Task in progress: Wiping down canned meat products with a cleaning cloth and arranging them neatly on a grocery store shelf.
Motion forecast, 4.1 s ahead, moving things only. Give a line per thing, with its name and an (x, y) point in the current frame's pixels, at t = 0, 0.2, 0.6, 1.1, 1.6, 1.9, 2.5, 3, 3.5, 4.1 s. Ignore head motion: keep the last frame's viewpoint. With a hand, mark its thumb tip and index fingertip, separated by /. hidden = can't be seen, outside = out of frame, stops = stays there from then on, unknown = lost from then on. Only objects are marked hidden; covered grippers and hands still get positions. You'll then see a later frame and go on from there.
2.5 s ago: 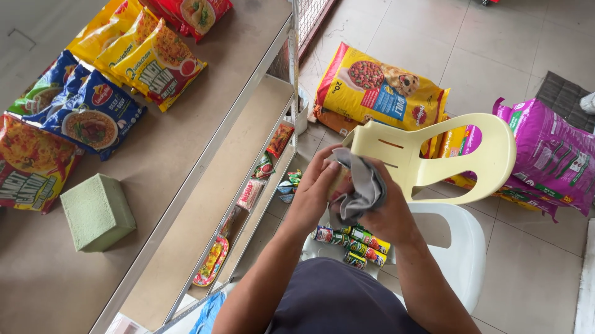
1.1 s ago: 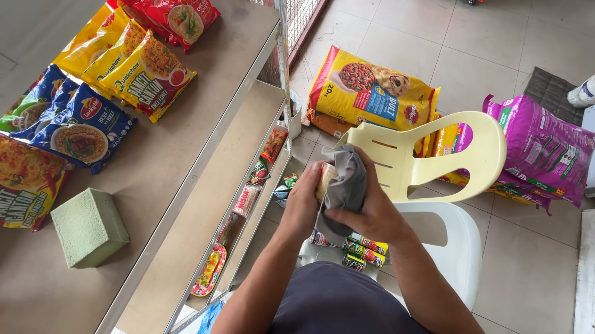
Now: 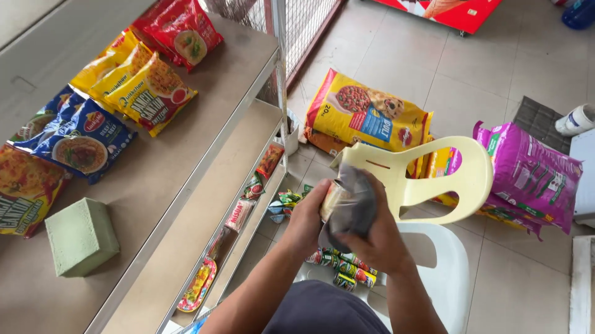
small pink and yellow beef loaf can: (333, 201) (330, 209) (330, 210) (327, 200) (324, 208) (322, 215) (322, 209) (330, 207) (328, 198) (329, 205)
gray cleaning cloth: (351, 206) (360, 195) (358, 194) (361, 189) (350, 201) (339, 213) (340, 210) (354, 200) (349, 201) (367, 192)
left hand: (323, 182)/(344, 187) (318, 189)/(334, 195) (318, 191)/(331, 195) (326, 191)/(326, 187) (315, 191)/(322, 189) (319, 196)/(324, 193) (323, 198)/(326, 194) (327, 201)/(337, 193) (322, 191)/(330, 178) (336, 213)/(337, 179)
right hand: (350, 222)/(371, 175) (342, 214)/(361, 179) (343, 216)/(356, 185) (343, 207)/(353, 184) (332, 216)/(347, 179) (327, 224)/(341, 183) (326, 219)/(340, 181) (339, 209)/(351, 183) (336, 211)/(353, 175) (353, 198)/(361, 180)

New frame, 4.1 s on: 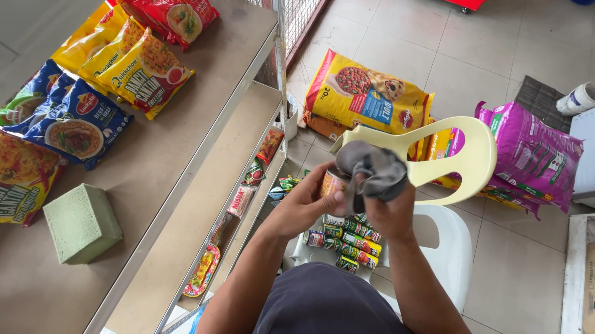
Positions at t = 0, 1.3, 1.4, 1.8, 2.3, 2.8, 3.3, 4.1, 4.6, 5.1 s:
gray cleaning cloth: (372, 173) (363, 206) (353, 208) (401, 194) (369, 234) (367, 240) (390, 242) (363, 227) (413, 224) (370, 231)
left hand: (341, 195)/(341, 161) (346, 212)/(344, 167) (345, 211)/(343, 164) (357, 206)/(337, 166) (353, 206)/(337, 165) (357, 209)/(341, 170) (357, 211)/(335, 174) (356, 211)/(336, 176) (356, 209)/(330, 172) (356, 210)/(337, 171)
right hand: (358, 180)/(366, 161) (350, 217)/(355, 188) (345, 220)/(350, 190) (373, 206)/(391, 173) (343, 233)/(356, 203) (341, 235)/(358, 209) (356, 242)/(369, 212) (344, 231)/(359, 204) (383, 230)/(406, 197) (350, 239)/(358, 205)

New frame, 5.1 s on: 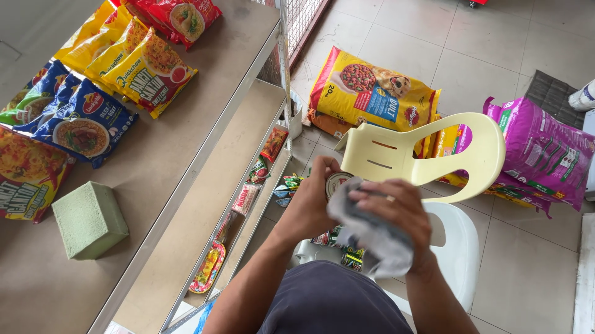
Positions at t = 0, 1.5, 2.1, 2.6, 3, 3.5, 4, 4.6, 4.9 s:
small pink and yellow beef loaf can: (338, 186) (341, 196) (344, 201) (338, 197) (336, 196) (337, 195) (332, 195) (322, 194) (317, 191)
gray cleaning cloth: (370, 229) (392, 188) (382, 197) (370, 199) (367, 192) (368, 190) (368, 185) (362, 182) (358, 183)
left hand: (357, 208)/(337, 169) (348, 215)/(343, 175) (332, 178)/(336, 174) (329, 174)/(347, 179) (324, 169)/(343, 179) (321, 167)/(346, 176) (319, 168)/(340, 178) (307, 165)/(328, 176) (303, 163)/(324, 174)
right hand: (350, 237)/(357, 203) (376, 198)/(381, 178) (363, 210)/(368, 186) (361, 218)/(360, 190) (346, 208)/(353, 183) (343, 207)/(351, 176) (338, 211)/(350, 179) (346, 197)/(353, 181) (357, 206)/(353, 178)

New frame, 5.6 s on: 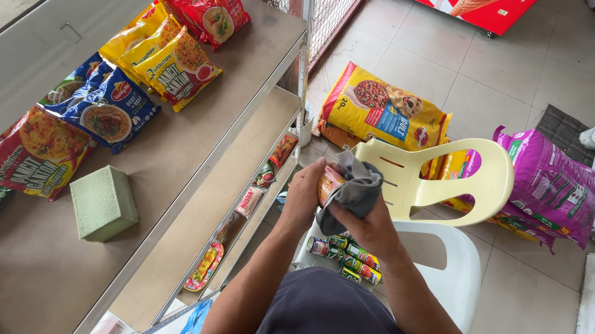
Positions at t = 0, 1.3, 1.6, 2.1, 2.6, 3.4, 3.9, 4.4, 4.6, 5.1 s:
small pink and yellow beef loaf can: (330, 186) (333, 196) (335, 200) (336, 208) (339, 207) (351, 205) (336, 200) (347, 187) (346, 190) (345, 196)
gray cleaning cloth: (353, 190) (377, 187) (362, 211) (378, 221) (387, 206) (395, 208) (358, 209) (411, 187) (360, 211) (386, 194)
left hand: (321, 159)/(339, 170) (327, 165)/(348, 183) (326, 163)/(344, 159) (316, 155)/(345, 163) (318, 155)/(347, 165) (340, 185)/(340, 163) (337, 171)/(347, 165) (344, 179)/(346, 163) (336, 172)/(350, 164) (332, 171)/(347, 165)
right hand: (337, 204)/(344, 173) (350, 206)/(377, 168) (338, 214)/(358, 181) (345, 225)/(365, 191) (355, 222)/(377, 184) (374, 223)/(390, 177) (352, 220)/(356, 184) (390, 193)/(407, 168) (351, 224)/(361, 178) (364, 211)/(380, 171)

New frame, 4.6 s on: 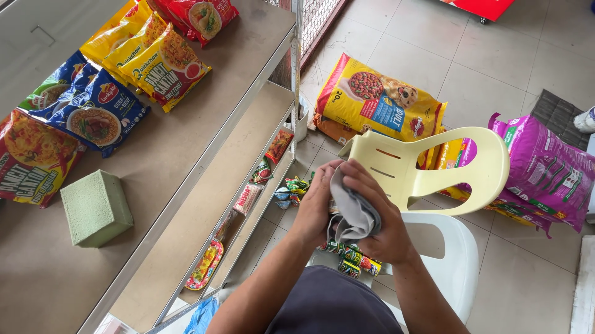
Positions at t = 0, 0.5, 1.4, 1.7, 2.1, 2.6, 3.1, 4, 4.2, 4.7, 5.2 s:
small pink and yellow beef loaf can: (340, 188) (339, 194) (319, 188) (323, 181) (297, 193) (280, 199) (296, 210) (219, 268) (218, 283) hidden hidden
gray cleaning cloth: (352, 210) (378, 191) (338, 243) (342, 200) (340, 209) (313, 241) (303, 265) outside (253, 328) outside (343, 285)
left hand: (328, 170)/(343, 162) (325, 169)/(340, 163) (305, 167)/(325, 165) (319, 180)/(329, 167) (285, 183)/(301, 168) (276, 204)/(284, 178) (276, 196)/(300, 191) (184, 273)/(207, 242) (184, 292)/(203, 258) (197, 301)/(215, 262) (267, 227)/(296, 204)
right hand: (344, 223)/(352, 176) (357, 209)/(372, 168) (332, 247)/(327, 213) (331, 214)/(338, 174) (317, 224)/(324, 188) (301, 253)/(301, 210) (303, 272)/(294, 241) outside outside outside (335, 300)/(307, 262)

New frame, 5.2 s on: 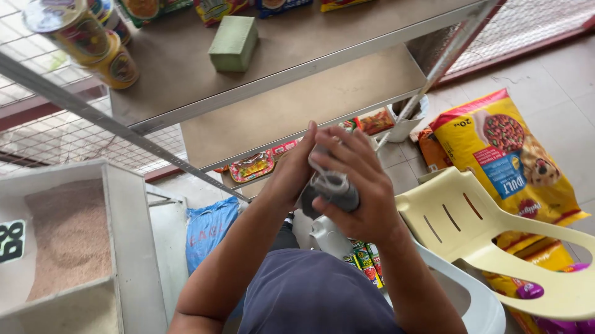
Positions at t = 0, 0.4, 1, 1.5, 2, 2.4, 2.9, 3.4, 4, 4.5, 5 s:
small pink and yellow beef loaf can: hidden hidden (389, 197) (394, 197) (396, 194) (398, 192) (390, 192) (385, 196) (387, 199) (386, 181) (386, 165)
gray cleaning cloth: (330, 188) (389, 182) (419, 211) (434, 193) (415, 183) (427, 178) (421, 184) (416, 185) (413, 191) (410, 187) (408, 184)
left hand: (309, 128)/(343, 135) (354, 153)/(376, 149) (408, 229)/(416, 147) (405, 242)/(428, 153) (399, 219)/(431, 147) (402, 213)/(434, 143) (397, 205)/(415, 170) (388, 214)/(402, 180) (390, 209)/(409, 178) (394, 216)/(409, 178) (386, 139)/(405, 158)
right hand: (315, 193)/(318, 151) (376, 172)/(392, 151) (386, 238)/(401, 178) (460, 191)/(460, 160) (400, 197)/(429, 157) (406, 190)/(436, 157) (420, 195)/(446, 156) (397, 209)/(431, 156) (395, 209)/(425, 164) (394, 208)/(418, 163) (390, 196)/(430, 162)

